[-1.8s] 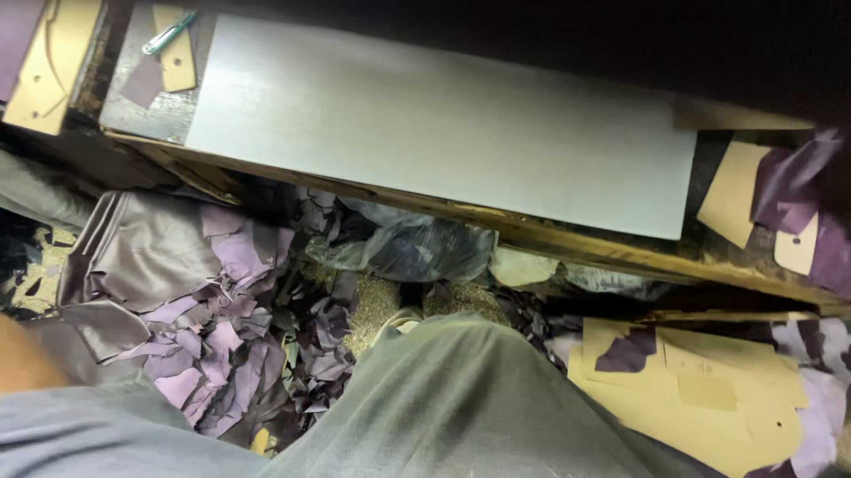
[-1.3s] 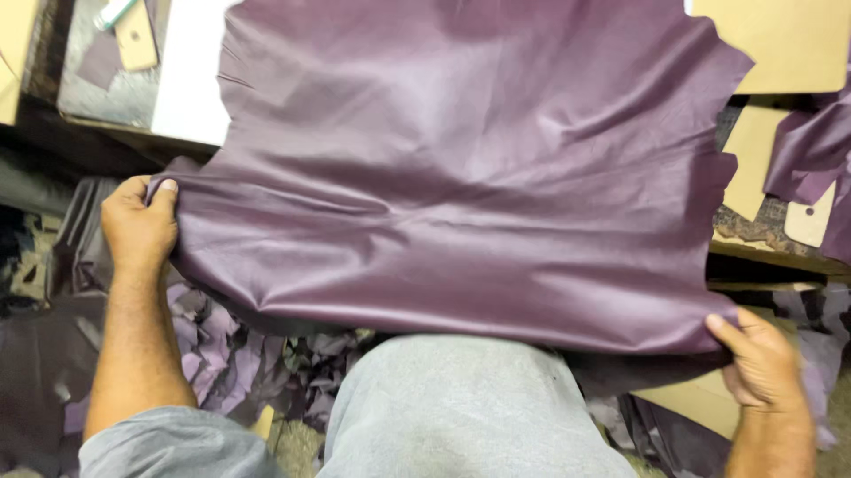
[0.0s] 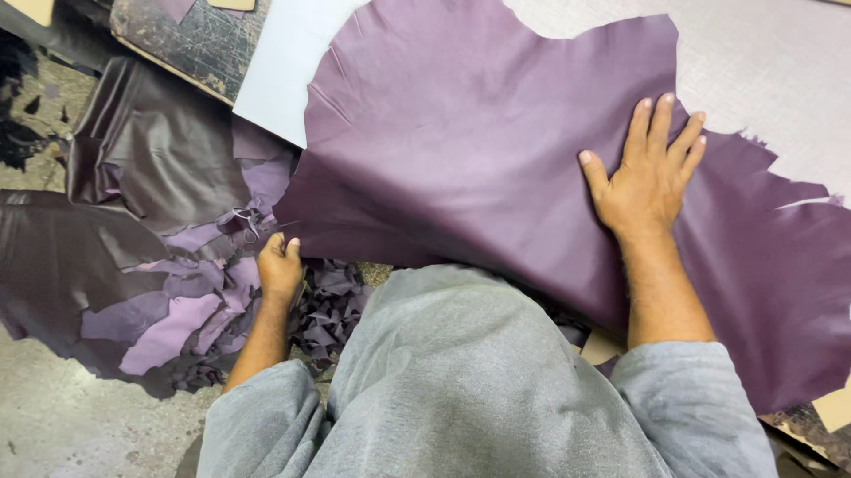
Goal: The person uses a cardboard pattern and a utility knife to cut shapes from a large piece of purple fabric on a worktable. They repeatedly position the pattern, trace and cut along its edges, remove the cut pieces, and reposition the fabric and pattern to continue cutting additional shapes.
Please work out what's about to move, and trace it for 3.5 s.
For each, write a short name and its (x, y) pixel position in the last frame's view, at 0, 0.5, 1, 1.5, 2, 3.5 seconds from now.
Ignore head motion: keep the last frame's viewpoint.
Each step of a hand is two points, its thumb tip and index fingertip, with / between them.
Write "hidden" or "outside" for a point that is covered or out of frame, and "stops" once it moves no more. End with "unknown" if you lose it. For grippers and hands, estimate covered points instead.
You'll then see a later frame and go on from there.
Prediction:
large purple leather hide: (532, 179) (522, 173) (528, 169) (500, 144) (491, 130) (480, 125)
left hand: (302, 221)/(300, 218) (320, 220)/(317, 213) (325, 229)/(321, 236) (332, 238)/(319, 231) (344, 253)/(337, 251) (322, 257)/(313, 253)
right hand: (582, 159)/(649, 105) (541, 150)/(624, 81) (522, 79)/outside (549, 59)/(601, 12) (569, 73)/(582, 63) (564, 68)/(574, 59)

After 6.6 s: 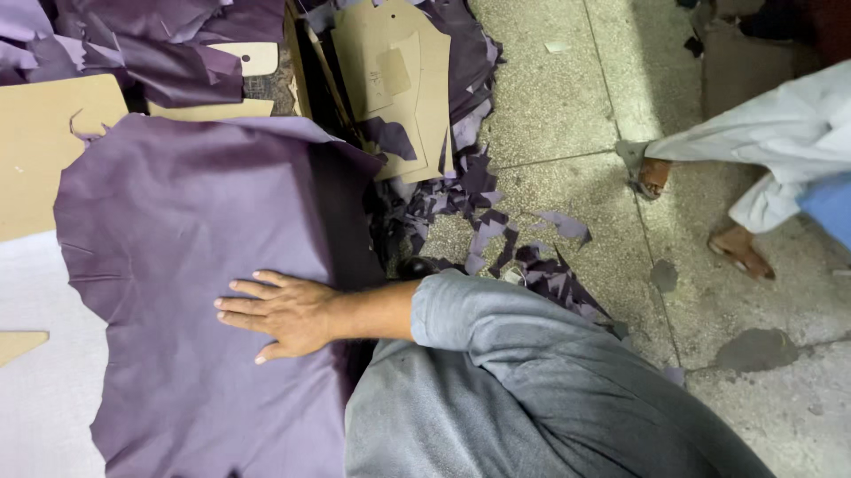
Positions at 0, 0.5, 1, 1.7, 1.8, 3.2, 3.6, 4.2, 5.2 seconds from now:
large purple leather hide: hidden (232, 422) (222, 413) (193, 374) (179, 366) (228, 437) (220, 451) outside hidden
right hand: (262, 364)/(222, 310) (186, 320)/(116, 268) (145, 294)/(84, 243) (111, 285)/(43, 251) (77, 277)/(27, 239) unknown

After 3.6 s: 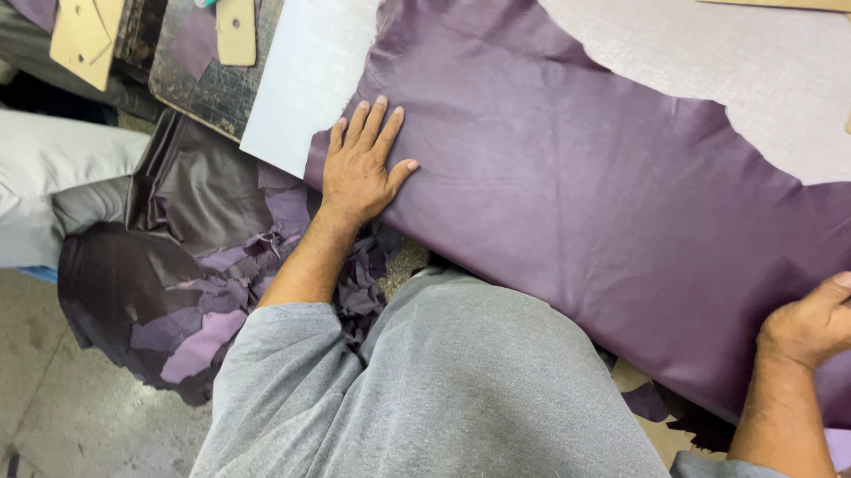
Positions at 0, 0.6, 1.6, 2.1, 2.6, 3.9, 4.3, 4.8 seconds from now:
large purple leather hide: (572, 193) (574, 176) hidden hidden (599, 211) hidden hidden hidden
long rectangular cardboard pattern: outside outside outside outside (489, 45) (489, 45) (489, 45) (490, 53)
left hand: (419, 163)/(400, 105) (421, 98)/(403, 40) outside outside outside outside outside (460, 103)/(464, 36)

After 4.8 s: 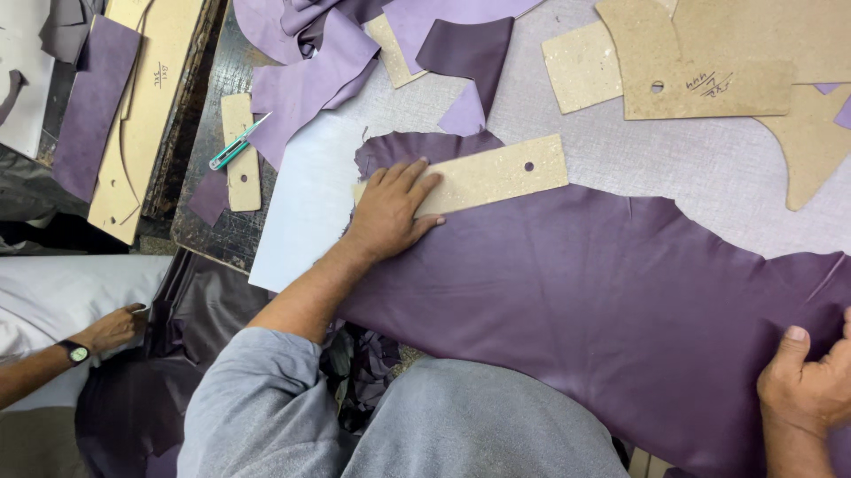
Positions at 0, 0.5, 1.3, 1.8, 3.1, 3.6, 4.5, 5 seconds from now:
large purple leather hide: hidden (575, 293) (580, 307) (557, 301) (463, 306) outside (556, 302) (538, 301)
long rectangular cardboard pattern: (461, 179) (325, 120) (283, 181) stops
left hand: (443, 220)/(438, 169) (376, 174)/(352, 131) (534, 296)/(518, 237) (333, 314)/(288, 298) (346, 350)/(351, 345) (206, 258)/(165, 240) (332, 247)/(297, 223) (311, 277)/(292, 253)

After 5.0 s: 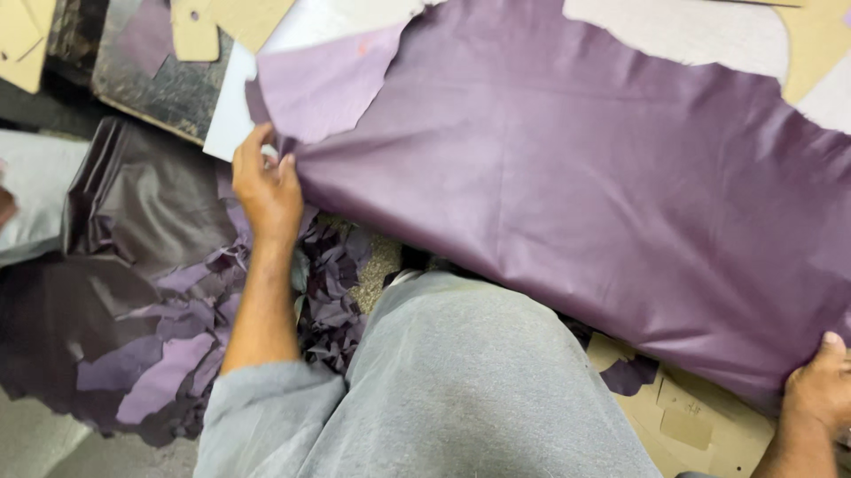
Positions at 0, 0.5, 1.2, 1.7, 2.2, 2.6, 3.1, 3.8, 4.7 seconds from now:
large purple leather hide: (558, 179) (521, 165) (486, 134) (386, 98) (418, 88) (448, 132) (585, 210) stops
left hand: (288, 155)/(268, 119) (303, 143)/(292, 114) (299, 116)/(311, 82) (328, 80)/(314, 23) (235, 67)/(208, 26) (69, 160)/(68, 121) (111, 214)/(121, 184) (198, 278)/(154, 225) outside

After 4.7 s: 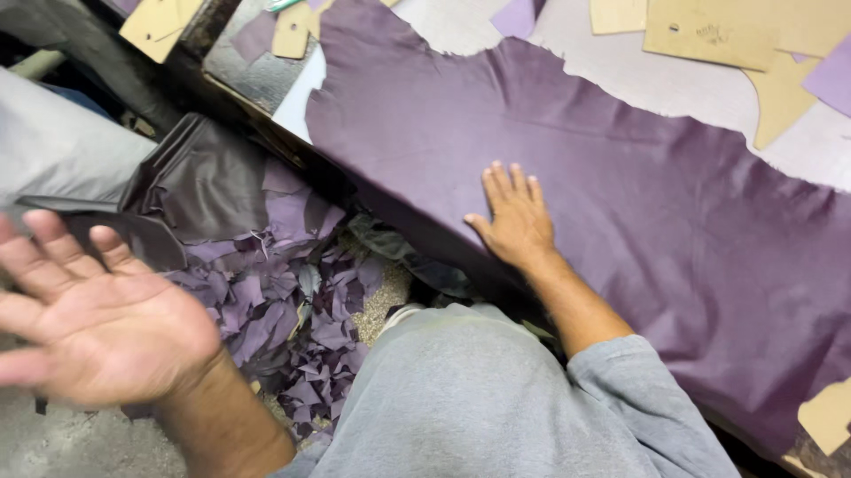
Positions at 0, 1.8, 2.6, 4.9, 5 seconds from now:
right hand: (468, 213)/(492, 166) (668, 300)/(736, 288) (675, 295)/(742, 286) unknown

